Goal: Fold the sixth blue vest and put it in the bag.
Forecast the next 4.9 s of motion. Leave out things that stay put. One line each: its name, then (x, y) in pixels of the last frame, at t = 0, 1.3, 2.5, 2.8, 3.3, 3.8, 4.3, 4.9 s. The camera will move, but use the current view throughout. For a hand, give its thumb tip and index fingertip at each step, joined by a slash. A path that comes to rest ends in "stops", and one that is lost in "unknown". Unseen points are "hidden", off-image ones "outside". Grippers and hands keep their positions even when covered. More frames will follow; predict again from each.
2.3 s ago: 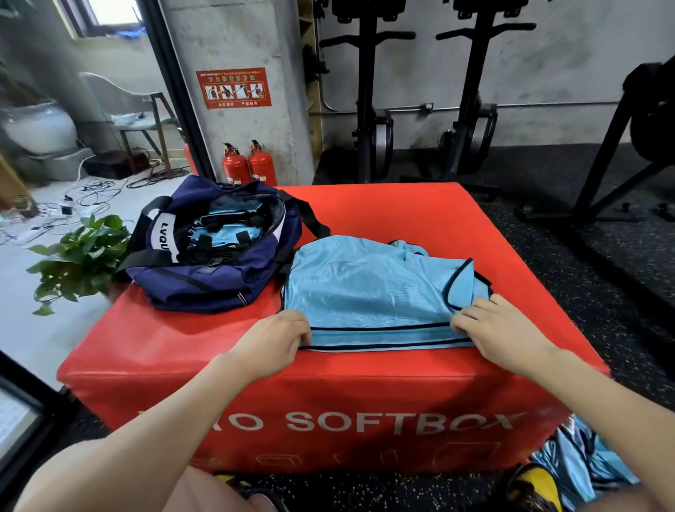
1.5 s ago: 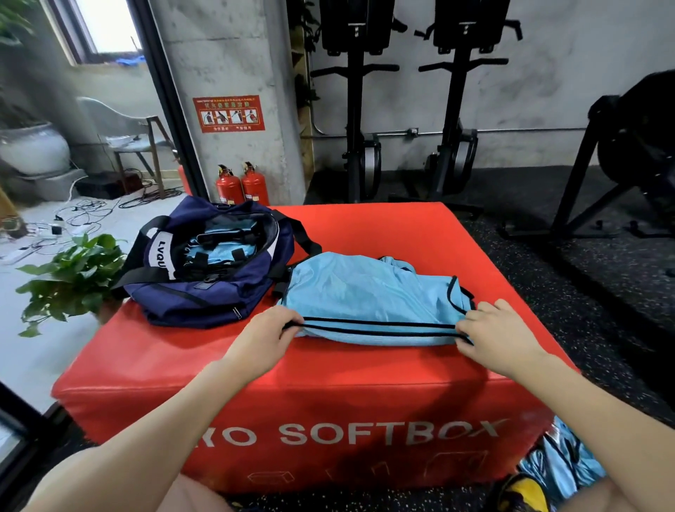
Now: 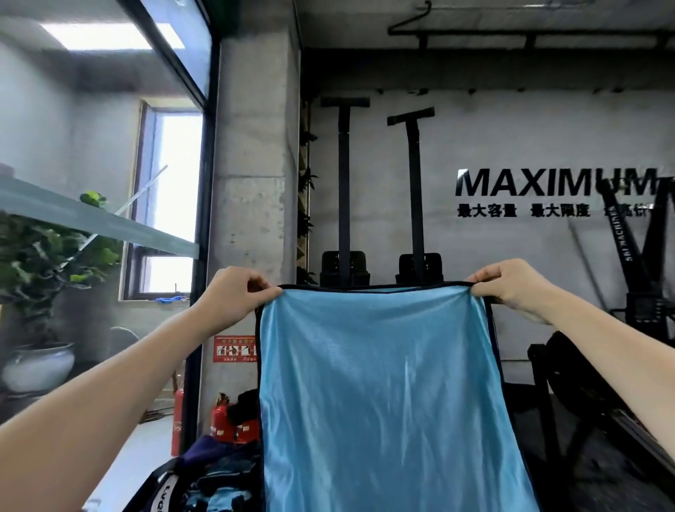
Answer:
light blue vest with black trim: (385, 401) (368, 391) (367, 423) outside outside outside outside outside
left hand: (283, 291)/(269, 300) (278, 297)/(287, 293) (283, 430)/(300, 428) outside outside outside outside (434, 511)/(430, 507)
right hand: (473, 295)/(466, 289) (448, 312)/(441, 305) (452, 427)/(443, 424) outside outside outside outside/(439, 511) (453, 504)/(448, 495)

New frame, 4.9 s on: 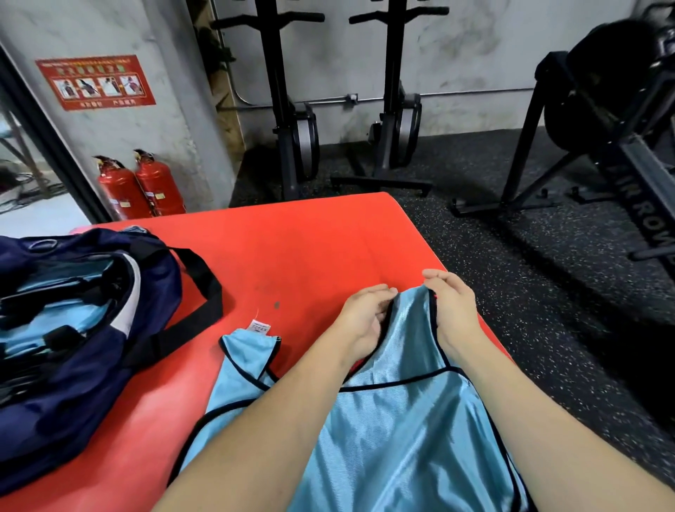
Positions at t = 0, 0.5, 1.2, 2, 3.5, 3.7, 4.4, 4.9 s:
light blue vest with black trim: (395, 433) (389, 438) (350, 461) (313, 449) (321, 449) (321, 451) (333, 460) (344, 463)
left hand: (399, 296)/(394, 288) (380, 305)/(379, 293) (212, 357)/(213, 336) (221, 317)/(216, 322) (209, 329)/(203, 317) (200, 330)/(191, 305) (213, 341)/(222, 329) (246, 355)/(259, 348)
right hand: (429, 285)/(423, 275) (414, 309)/(421, 287) (241, 371)/(247, 361) (232, 334)/(239, 341) (235, 319)/(244, 329) (248, 316)/(245, 327) (274, 343)/(269, 331) (347, 386)/(343, 378)

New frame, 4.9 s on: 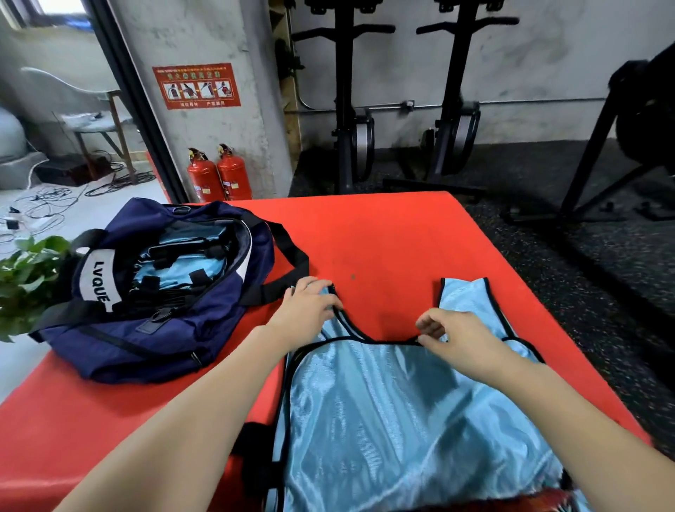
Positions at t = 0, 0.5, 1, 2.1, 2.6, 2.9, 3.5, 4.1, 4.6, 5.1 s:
light blue vest with black trim: (411, 406) (419, 406) (421, 406) (398, 369) (400, 368) (412, 373) (423, 348) (422, 341) (422, 330) (433, 326)
left hand: (332, 309)/(341, 307) (332, 306)/(339, 293) (332, 365)/(331, 333) (291, 290)/(294, 271) (363, 354)/(360, 325) (360, 394)/(331, 357) (368, 337)/(369, 296) (365, 294)/(352, 280) (391, 274)/(378, 252) (429, 371)/(412, 330)
right hand: (421, 340)/(418, 333) (474, 360)/(468, 332) (478, 362)/(507, 342) (482, 285)/(489, 286) (443, 346)/(440, 329) (495, 395)/(505, 365) (466, 330)/(472, 303) (490, 356)/(490, 317) (479, 372)/(495, 337) (501, 395)/(498, 356)

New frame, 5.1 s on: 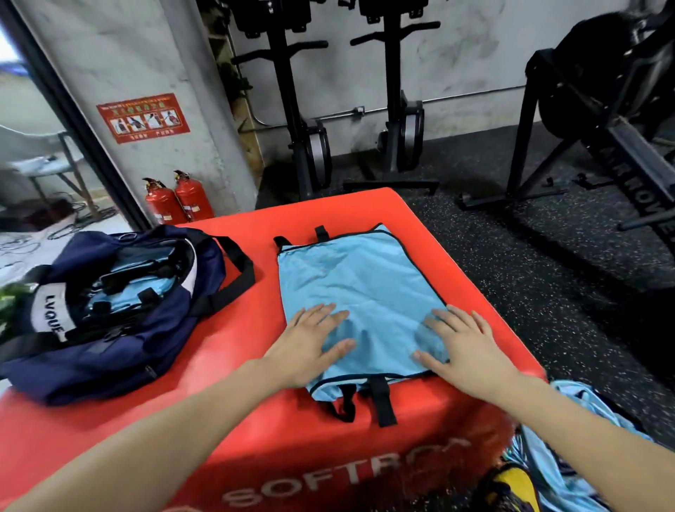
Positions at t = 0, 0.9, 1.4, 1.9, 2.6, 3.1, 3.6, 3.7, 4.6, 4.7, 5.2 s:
light blue vest with black trim: (359, 306) (354, 309) (368, 329) (360, 310) (357, 313) (359, 308) (353, 309) (351, 309) (356, 310) stops
left hand: (351, 343)/(345, 313) (312, 380)/(320, 369) (285, 358)/(295, 350) (295, 280)/(296, 271) (307, 276)/(301, 282) (297, 274)/(297, 263) (300, 262)/(301, 265) (306, 253)/(300, 266) (297, 268)/(286, 258) (292, 267)/(283, 259) (326, 294)/(318, 270)
right hand: (416, 354)/(422, 324) (445, 355)/(439, 348) (432, 322)/(433, 319) (398, 268)/(399, 262) (394, 273)/(392, 273) (391, 260)/(392, 259) (331, 292)/(329, 279) (316, 296)/(320, 275) (325, 294)/(334, 288) (325, 294)/(330, 283) (340, 277)/(344, 259)

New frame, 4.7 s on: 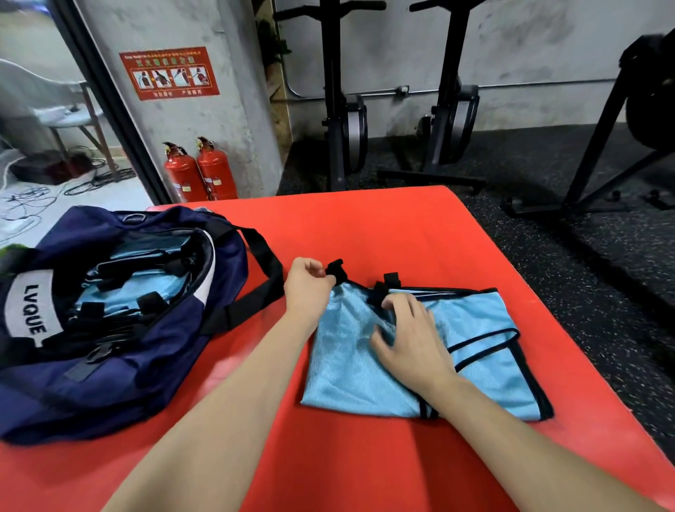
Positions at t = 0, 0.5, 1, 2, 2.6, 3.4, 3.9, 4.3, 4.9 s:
light blue vest with black trim: (413, 354) (415, 349) (416, 348) (390, 373) (389, 367) (384, 390) (383, 369) (387, 373) (404, 401)
left hand: (332, 280)/(323, 270) (376, 327)/(365, 291) (389, 339)/(370, 301) (374, 352)/(364, 311) (392, 427)/(378, 367) (355, 499)/(354, 428) (361, 446)/(350, 411) (334, 439)/(346, 415) (331, 371)/(336, 370)
right hand: (377, 329)/(383, 314) (394, 305)/(399, 279) (427, 317)/(435, 288) (430, 399)/(446, 386) (416, 347)/(450, 311) (448, 511)/(428, 457) (443, 440)/(458, 452) (454, 459)/(443, 440) (462, 377)/(449, 364)

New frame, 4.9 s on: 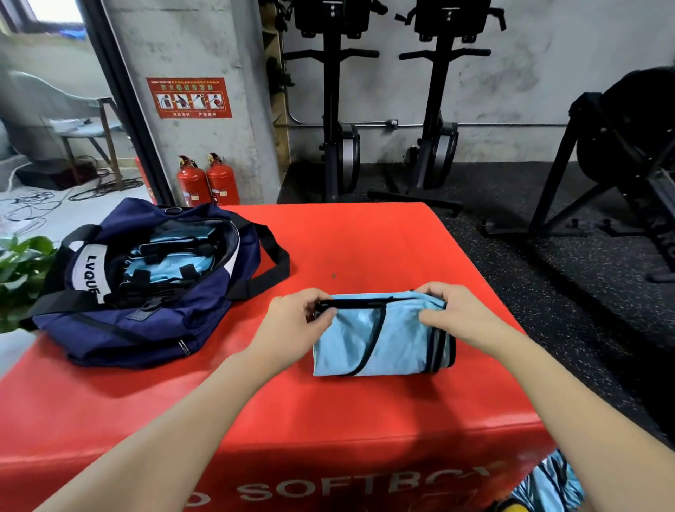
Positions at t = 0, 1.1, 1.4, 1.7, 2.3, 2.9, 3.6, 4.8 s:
light blue vest with black trim: (382, 334) (374, 322) (371, 320) (374, 320) (387, 317) (413, 343) (418, 338) (407, 340)
left hand: (332, 312)/(335, 310) (330, 324)/(318, 292) (323, 330)/(308, 293) (309, 318)/(302, 288) (326, 335)/(340, 318) (378, 351)/(381, 345) (380, 317)/(366, 322) (415, 356)/(397, 375)
right hand: (423, 319)/(414, 310) (395, 288)/(404, 271) (377, 312)/(381, 299) (307, 357)/(319, 337) (371, 354)/(367, 353) (431, 389)/(426, 355) (444, 327)/(448, 322) (416, 338)/(434, 323)

